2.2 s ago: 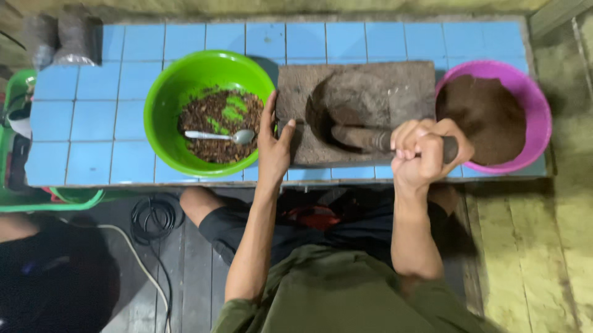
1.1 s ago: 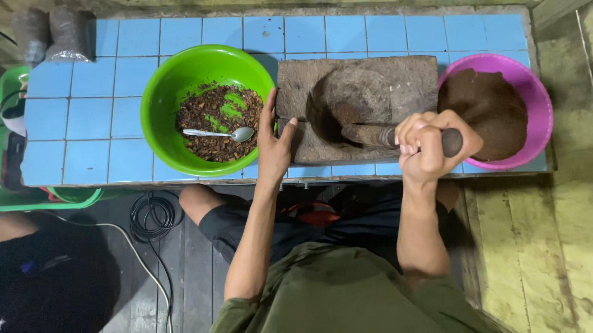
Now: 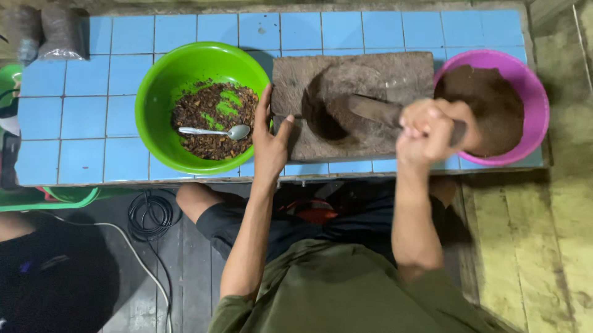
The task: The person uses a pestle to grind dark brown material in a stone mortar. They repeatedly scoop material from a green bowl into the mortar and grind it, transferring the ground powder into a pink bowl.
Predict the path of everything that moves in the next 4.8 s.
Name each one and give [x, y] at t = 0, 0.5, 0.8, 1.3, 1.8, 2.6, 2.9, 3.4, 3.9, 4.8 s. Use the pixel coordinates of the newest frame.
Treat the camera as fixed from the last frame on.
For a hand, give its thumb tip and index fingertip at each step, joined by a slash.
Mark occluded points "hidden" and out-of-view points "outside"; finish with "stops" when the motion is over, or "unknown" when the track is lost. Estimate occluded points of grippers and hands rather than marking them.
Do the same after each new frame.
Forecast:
dark brown pestle: [398, 117] [391, 131] [380, 134] [398, 135] [405, 135] [383, 122] [383, 128] [374, 138] [368, 120] [398, 138]
right hand: [429, 110]/[432, 132] [411, 117]/[415, 138] [401, 128]/[408, 147] [408, 125]/[417, 145] [435, 133]/[441, 146] [404, 110]/[409, 129] [404, 116]/[407, 132] [378, 132]/[392, 142] [380, 107]/[390, 128] [423, 128]/[427, 149]

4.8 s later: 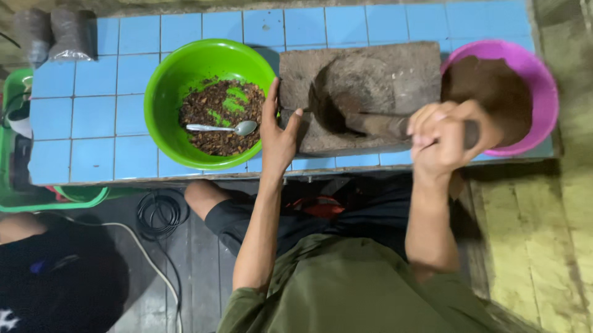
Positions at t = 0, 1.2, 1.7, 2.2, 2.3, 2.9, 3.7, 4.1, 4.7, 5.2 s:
dark brown pestle: [406, 128] [390, 129] [388, 132] [368, 125] [377, 127] [376, 125] [385, 134] [378, 117] [398, 106] [393, 97]
left hand: [299, 110]/[276, 76] [299, 111]/[277, 81] [298, 115]/[274, 85] [294, 114]/[273, 83] [293, 118]/[274, 83] [292, 117]/[270, 79] [291, 114]/[270, 78] [289, 119]/[274, 85] stops
right hand: [431, 116]/[436, 137] [409, 127]/[419, 145] [420, 119]/[423, 139] [382, 119]/[391, 139] [397, 120]/[401, 142] [396, 117]/[399, 139] [412, 124]/[414, 144] [398, 97]/[406, 120] [429, 85]/[438, 106] [418, 74]/[421, 90]

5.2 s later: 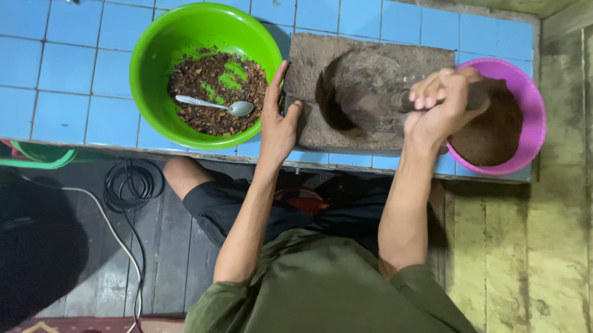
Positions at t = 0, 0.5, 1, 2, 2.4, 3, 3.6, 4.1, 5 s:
dark brown pestle: [410, 101] [426, 118] [416, 132] [395, 121] [411, 125] [415, 122] [409, 132] [419, 133] [388, 103]
left hand: [296, 106]/[286, 65] [296, 106]/[285, 65] [297, 101]/[285, 59] [296, 102]/[286, 58] [296, 102]/[286, 58] [311, 104]/[286, 55] stops
right hand: [439, 82]/[440, 99] [477, 107]/[468, 134] [465, 120]/[458, 147] [412, 110]/[416, 136] [439, 118]/[441, 142] [446, 130]/[441, 151] [435, 137]/[440, 158] [453, 147]/[451, 170] [390, 90]/[389, 114]

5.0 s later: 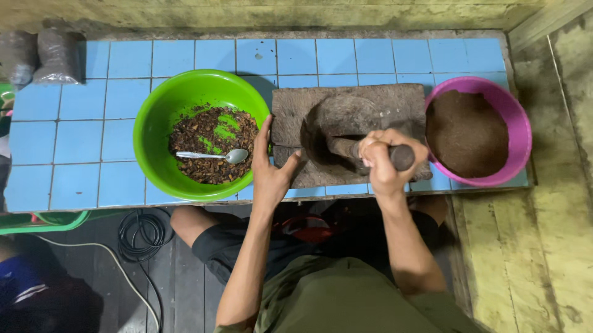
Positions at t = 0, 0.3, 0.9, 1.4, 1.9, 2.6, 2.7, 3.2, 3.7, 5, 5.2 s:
dark brown pestle: [365, 151] [393, 162] [398, 162] [400, 152] [403, 166] [379, 171] [373, 166] [385, 172] [404, 172] [403, 146] [394, 151]
right hand: [365, 139]/[367, 161] [414, 155]/[422, 177] [419, 160]/[417, 180] [426, 147]/[424, 171] [436, 158]/[445, 179] [387, 173]/[396, 190] [382, 165]/[390, 184] [403, 168]/[411, 188] [422, 166]/[433, 188] [444, 135]/[443, 157] [428, 136]/[432, 157]

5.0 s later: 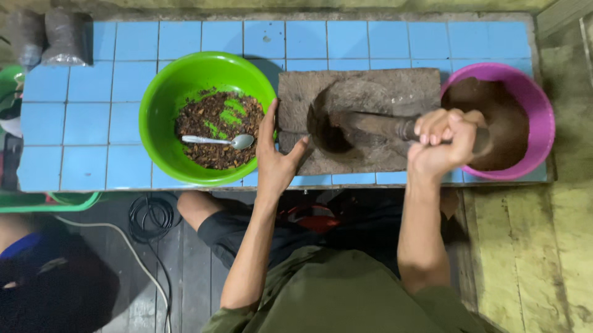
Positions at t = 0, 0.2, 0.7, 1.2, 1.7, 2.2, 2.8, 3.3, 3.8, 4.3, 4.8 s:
dark brown pestle: [411, 130] [402, 135] [420, 139] [425, 139] [407, 140] [408, 143] [407, 159] [410, 151] [403, 142] [420, 128] [438, 136]
right hand: [456, 118]/[454, 142] [439, 119]/[442, 142] [465, 120]/[459, 144] [475, 125]/[472, 147] [444, 124]/[447, 142] [444, 126]/[437, 154] [453, 160]/[458, 177] [438, 142]/[442, 161] [444, 131]/[448, 151] [459, 111]/[458, 134] [490, 122]/[490, 140]

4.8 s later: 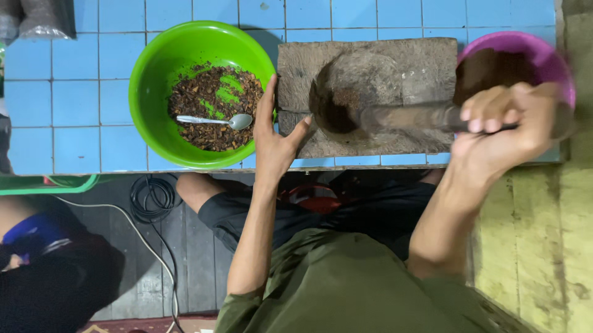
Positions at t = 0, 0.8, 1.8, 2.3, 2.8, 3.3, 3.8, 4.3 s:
dark brown pestle: [454, 117] [465, 99] [413, 99] [436, 111] [436, 135] [405, 131] [377, 131] [383, 148]
right hand: [515, 102]/[512, 123] [547, 72]/[537, 107] [455, 70]/[459, 93] [490, 81]/[488, 105] [503, 120]/[504, 146] [431, 130]/[438, 153] [374, 127]/[380, 154] [390, 155]/[398, 180]

